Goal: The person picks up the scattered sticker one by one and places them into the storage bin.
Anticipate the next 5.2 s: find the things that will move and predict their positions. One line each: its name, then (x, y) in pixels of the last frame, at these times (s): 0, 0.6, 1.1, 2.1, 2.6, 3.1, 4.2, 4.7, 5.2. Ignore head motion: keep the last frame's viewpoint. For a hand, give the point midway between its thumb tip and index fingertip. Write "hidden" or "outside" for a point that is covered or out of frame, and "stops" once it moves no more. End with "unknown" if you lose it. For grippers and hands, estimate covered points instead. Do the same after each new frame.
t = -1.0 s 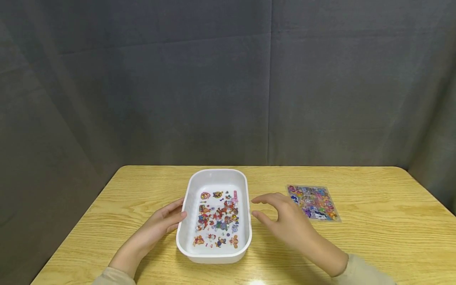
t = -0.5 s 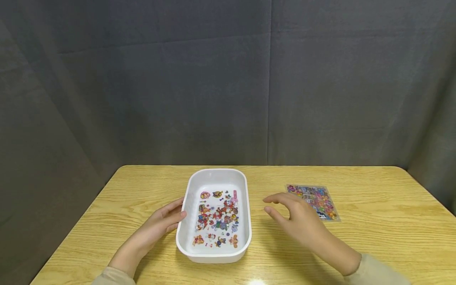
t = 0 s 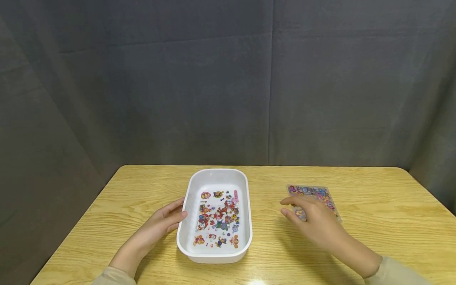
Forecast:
right hand: (279, 205) (295, 204) (304, 202) (316, 199) (317, 199) (316, 199) (318, 203) stops

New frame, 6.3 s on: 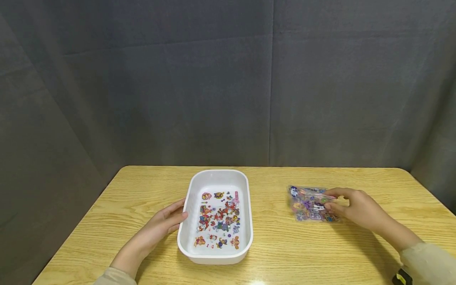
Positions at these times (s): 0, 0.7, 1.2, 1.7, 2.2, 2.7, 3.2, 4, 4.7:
clear sticker sheet with blue and purple ponies: (312, 200) (306, 202) (297, 204) (288, 204) (277, 206) (265, 207) (251, 210) (233, 216) (222, 222)
right hand: (318, 196) (313, 199) (305, 201) (297, 202) (289, 204) (279, 205) (266, 206) (250, 210) (239, 213)

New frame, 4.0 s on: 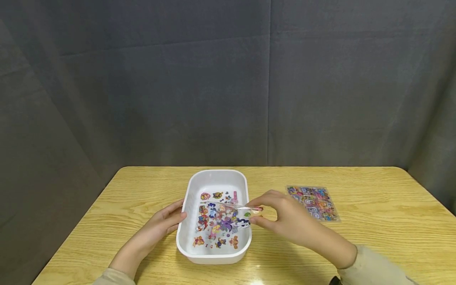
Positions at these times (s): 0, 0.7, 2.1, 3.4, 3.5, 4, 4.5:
clear sticker sheet with blue and purple ponies: (232, 215) (221, 222) (214, 225) (217, 213) stops
right hand: (249, 210) (238, 213) (230, 217) (235, 216) (237, 215) (247, 211) (256, 211)

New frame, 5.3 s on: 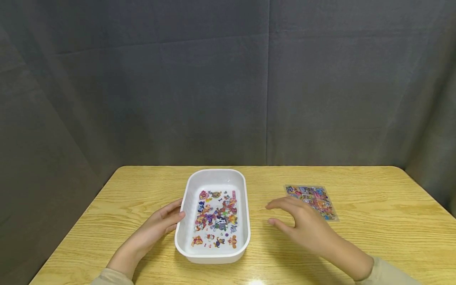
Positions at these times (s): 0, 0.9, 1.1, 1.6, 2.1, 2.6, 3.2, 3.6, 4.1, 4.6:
right hand: (265, 210) (281, 210) (285, 208) (291, 207) (297, 204) (302, 201) (306, 197) (309, 195) stops

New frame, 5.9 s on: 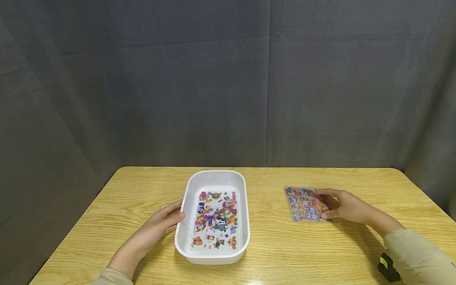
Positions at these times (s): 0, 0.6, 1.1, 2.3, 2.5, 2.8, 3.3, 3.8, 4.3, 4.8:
clear sticker sheet with small colorful cartoons: (310, 204) (310, 205) (310, 205) (310, 206) (309, 208) (303, 208) (294, 205) (282, 203) (273, 204) (264, 209)
right hand: (311, 200) (312, 202) (313, 203) (315, 202) (313, 202) (307, 202) (300, 199) (289, 199) (282, 200) (274, 204)

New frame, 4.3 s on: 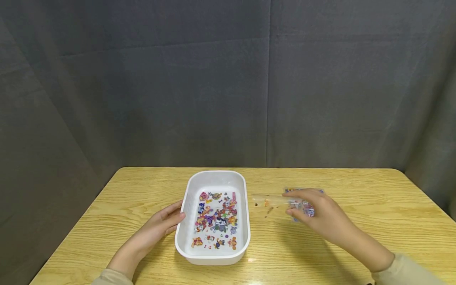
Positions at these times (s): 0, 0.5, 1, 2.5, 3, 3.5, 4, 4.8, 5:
clear sticker sheet with small colorful cartoons: (274, 204) (265, 209) (254, 214) (218, 221) (213, 222) (212, 222) (210, 225) (214, 225) (214, 225)
right hand: (282, 201) (274, 204) (265, 207) (233, 214) (228, 216) (226, 215) (223, 219) stops

